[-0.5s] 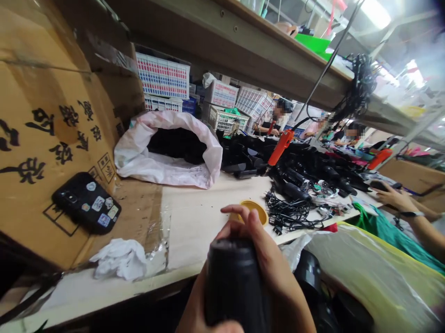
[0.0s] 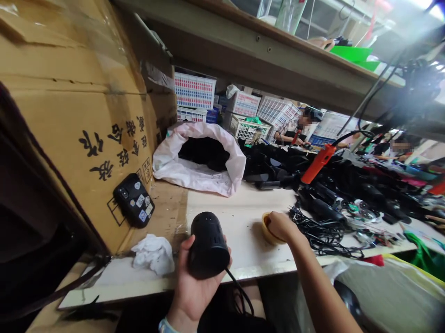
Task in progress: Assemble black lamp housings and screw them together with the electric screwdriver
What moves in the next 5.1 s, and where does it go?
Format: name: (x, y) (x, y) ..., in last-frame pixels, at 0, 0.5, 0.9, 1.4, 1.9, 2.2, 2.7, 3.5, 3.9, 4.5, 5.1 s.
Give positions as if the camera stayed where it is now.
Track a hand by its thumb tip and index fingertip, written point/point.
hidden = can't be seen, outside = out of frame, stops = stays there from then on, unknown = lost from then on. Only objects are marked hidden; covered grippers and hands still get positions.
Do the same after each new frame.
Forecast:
black lamp housing: (208, 246) (223, 252) (229, 255) (233, 259) (224, 256) (220, 248) (225, 245) (222, 259) (229, 262) (230, 259) (224, 258)
left hand: (197, 238)/(214, 231) (218, 248)/(230, 248) (225, 250)/(229, 235) (230, 257)/(225, 227) (211, 259)/(219, 227) (209, 244)/(219, 227) (217, 241)/(225, 223) (209, 261)/(221, 224) (218, 264)/(223, 236) (222, 261)/(232, 229) (212, 259)/(220, 231)
right hand: (264, 225)/(267, 223) (254, 224)/(257, 231) (229, 230)/(234, 232) (230, 235)/(235, 223) (275, 229)/(275, 235) (292, 236)/(292, 239) (280, 234)/(279, 239) (270, 225)/(273, 230) (223, 237)/(227, 239) (224, 238)/(230, 235) (237, 217)/(237, 217)

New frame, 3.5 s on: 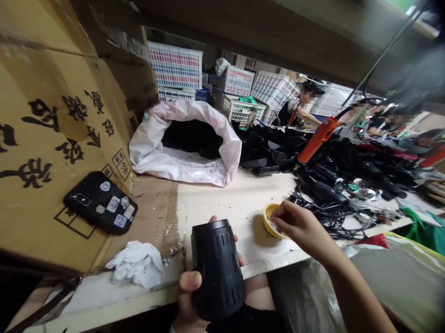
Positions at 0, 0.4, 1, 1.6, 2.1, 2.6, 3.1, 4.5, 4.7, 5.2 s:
black lamp housing: (218, 269) (227, 272) (227, 269) (220, 263) (218, 256) (220, 255) (219, 268) (221, 257) (219, 255) (217, 256)
left hand: (200, 277)/(215, 223) (213, 276)/(217, 239) (218, 276)/(229, 229) (205, 269)/(215, 229) (195, 263)/(231, 233) (203, 265)/(235, 241) (201, 270)/(237, 241) (206, 250)/(221, 230) (209, 250)/(224, 236) (212, 251)/(224, 247)
right hand: (272, 218)/(276, 223) (217, 245)/(222, 248) (219, 246)/(225, 242) (234, 214)/(234, 213) (278, 221)/(272, 225) (249, 235)/(252, 243) (233, 238)/(244, 246) (277, 217)/(279, 220) (260, 230)/(270, 237) (229, 281)/(228, 296)

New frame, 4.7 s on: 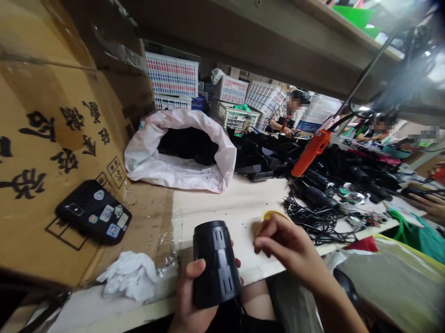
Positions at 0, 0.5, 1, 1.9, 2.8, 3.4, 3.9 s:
black lamp housing: (216, 264) (213, 265) (212, 265) (208, 291) (206, 278) (207, 266) (212, 263)
orange electric screwdriver: (311, 153) (311, 153) (311, 153) (311, 153) (311, 153) (311, 153) (293, 155)
left hand: (205, 259)/(220, 244) (208, 260)/(220, 255) (209, 260)/(215, 250) (184, 299)/(210, 231) (187, 279)/(213, 260) (183, 272)/(211, 235) (211, 254)/(219, 252)
right hand: (255, 237)/(265, 244) (225, 290)/(225, 305) (222, 298)/(212, 285) (276, 233)/(273, 236) (233, 308)/(241, 292) (239, 281)/(242, 244) (275, 160)/(279, 156)

